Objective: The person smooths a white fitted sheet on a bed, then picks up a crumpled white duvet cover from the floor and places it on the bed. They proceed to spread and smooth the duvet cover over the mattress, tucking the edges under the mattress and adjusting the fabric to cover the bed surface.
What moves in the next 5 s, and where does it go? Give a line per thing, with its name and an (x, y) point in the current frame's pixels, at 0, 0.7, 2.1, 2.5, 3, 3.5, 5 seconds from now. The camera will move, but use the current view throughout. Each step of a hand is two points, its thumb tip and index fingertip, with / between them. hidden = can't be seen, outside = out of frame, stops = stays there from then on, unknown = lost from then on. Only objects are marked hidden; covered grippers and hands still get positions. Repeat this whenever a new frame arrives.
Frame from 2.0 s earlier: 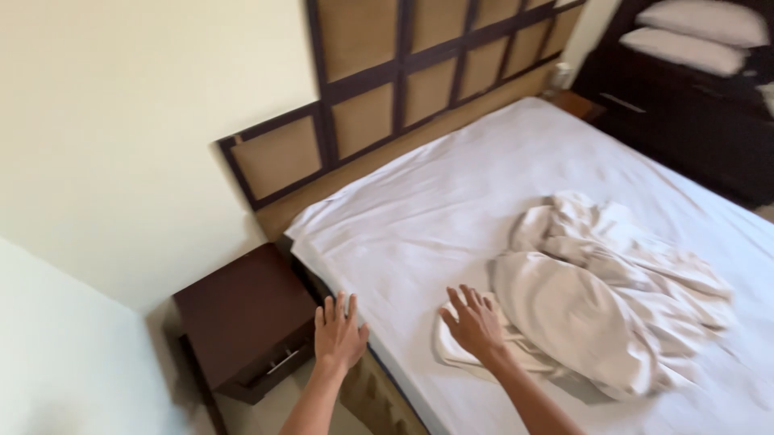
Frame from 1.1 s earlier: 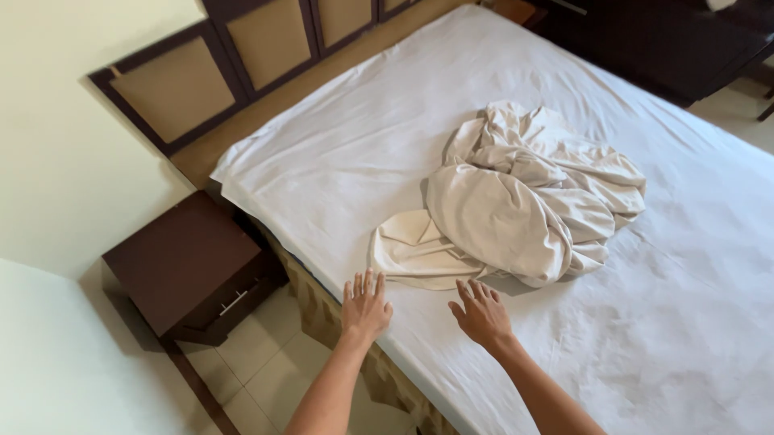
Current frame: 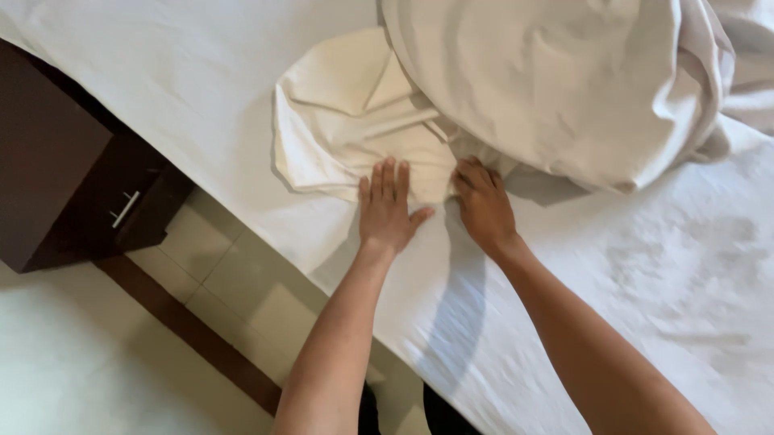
crumpled off-white duvet cover: (544, 79) (630, 16) (704, 33) (584, 61) (584, 61) (584, 61) (639, 34)
left hand: (430, 211)/(400, 165) (444, 299)/(438, 274) outside outside (512, 425)/(499, 371) (514, 288)/(526, 235) (196, 71)/(209, 53)
right hand: (461, 199)/(453, 180) (502, 318)/(499, 306) outside outside outside/(620, 398) (582, 328)/(617, 292) (368, 84)/(358, 11)

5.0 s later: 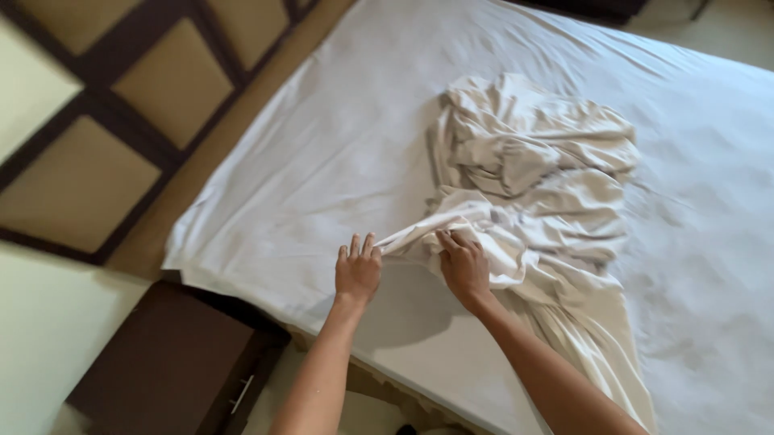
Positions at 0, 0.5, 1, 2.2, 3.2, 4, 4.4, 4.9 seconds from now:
crumpled off-white duvet cover: (538, 211) (497, 204) (505, 217) (452, 199) (337, 188) (451, 234) (451, 234) (432, 229)
left hand: (374, 259)/(374, 251) (297, 244)/(301, 236) (374, 238)/(382, 225) (298, 237)/(303, 220) (205, 234)/(196, 208) (322, 294)/(322, 266) (367, 332)/(373, 298) (375, 309)/(383, 278)
right hand: (447, 251)/(440, 230) (353, 228)/(348, 209) (401, 246)/(414, 227) (329, 236)/(327, 213) (214, 215)/(227, 194) (346, 289)/(357, 266) (393, 328)/(398, 299) (399, 315)/(400, 282)

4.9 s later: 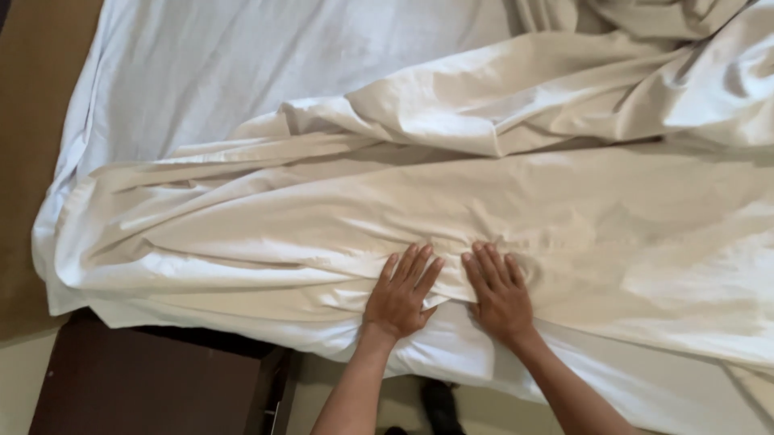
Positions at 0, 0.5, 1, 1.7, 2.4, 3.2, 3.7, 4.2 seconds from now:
crumpled off-white duvet cover: (532, 157) (500, 181) (499, 185) (498, 224) (559, 201) (617, 232) (628, 250) (627, 247)
left hand: (435, 308)/(438, 260) (423, 304)/(424, 268) (381, 294)/(390, 267) (296, 359)/(298, 333) (442, 318)/(418, 274) (463, 347)/(456, 329) (499, 386)/(481, 348) (621, 418)/(615, 358)
right hand: (473, 304)/(465, 257) (464, 293)/(461, 257) (438, 276)/(417, 276) (364, 336)/(344, 330) (449, 316)/(463, 270) (493, 353)/(484, 325) (522, 353)/(525, 349) (658, 383)/(669, 386)

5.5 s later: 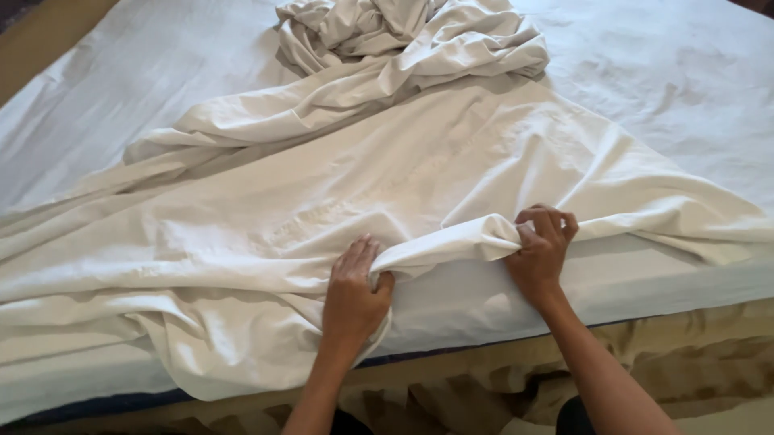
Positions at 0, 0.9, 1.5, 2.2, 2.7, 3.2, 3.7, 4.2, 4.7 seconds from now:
crumpled off-white duvet cover: (369, 139) (375, 124) (372, 127) (375, 143) (368, 150) (395, 144) (392, 139) (394, 132) (391, 140)
left hand: (385, 274)/(373, 243) (468, 299)/(414, 226) (403, 275)/(403, 241) (445, 278)/(425, 235) (533, 242)/(525, 200) (573, 218)/(563, 197) (583, 219)/(582, 203) (611, 219)/(602, 181) (593, 189)/(590, 159)
right hand: (506, 234)/(512, 231) (460, 270)/(442, 236) (443, 269)/(433, 226) (470, 266)/(467, 221) (597, 204)/(598, 185) (663, 181)/(665, 165) (659, 174)/(666, 167) (662, 169)/(670, 163) (598, 169)/(607, 158)

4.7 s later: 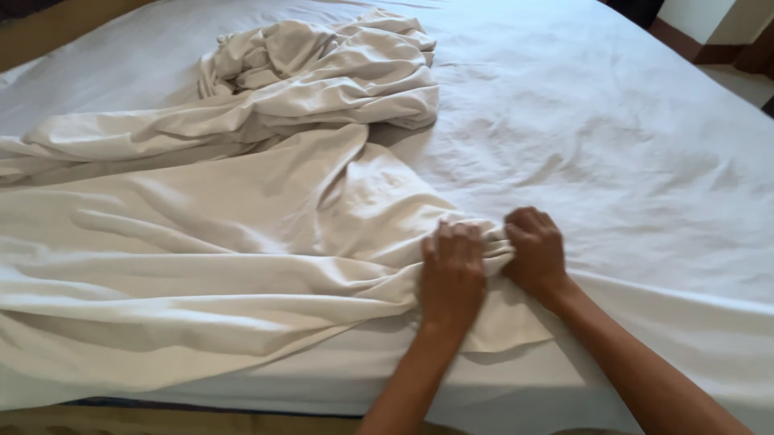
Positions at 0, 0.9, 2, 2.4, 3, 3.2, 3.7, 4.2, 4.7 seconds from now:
crumpled off-white duvet cover: (248, 169) (282, 165) (311, 192) (323, 183) (352, 167) (365, 164) (381, 170) (406, 186) (410, 207)
left hand: (473, 264)/(471, 230) (438, 266)/(438, 238) (424, 314)/(434, 290) (460, 321)/(464, 286) (565, 297)/(565, 267) (573, 304)/(565, 282) (591, 306)/(569, 249) (574, 300)/(572, 276) (550, 337)/(540, 305)
right hand: (496, 243)/(507, 233) (472, 250)/(475, 241) (601, 203)/(605, 204) (604, 241)/(610, 225) (598, 260)/(609, 248) (602, 264)/(619, 264) (580, 237)/(570, 211) (602, 283)/(592, 265) (570, 302)/(557, 274)

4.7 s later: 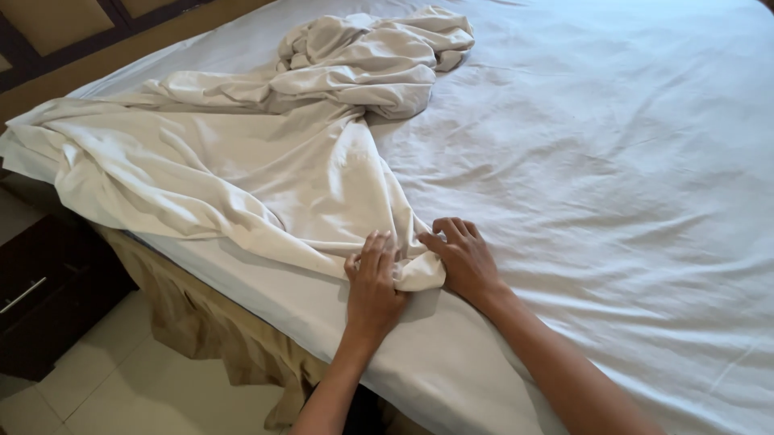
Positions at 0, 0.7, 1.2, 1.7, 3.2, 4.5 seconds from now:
crumpled off-white duvet cover: (296, 133) (289, 130) (288, 129) (290, 124) (278, 142) (324, 136)
left hand: (398, 278)/(396, 248) (380, 269)/(379, 259) (394, 287)/(378, 262) (388, 267)/(381, 272) (369, 279)/(349, 255) (364, 335)/(350, 323)
right hand: (431, 260)/(422, 231) (419, 277)/(415, 261) (421, 287)/(411, 254) (432, 277)/(420, 250) (425, 277)/(412, 255) (412, 276)/(405, 239)

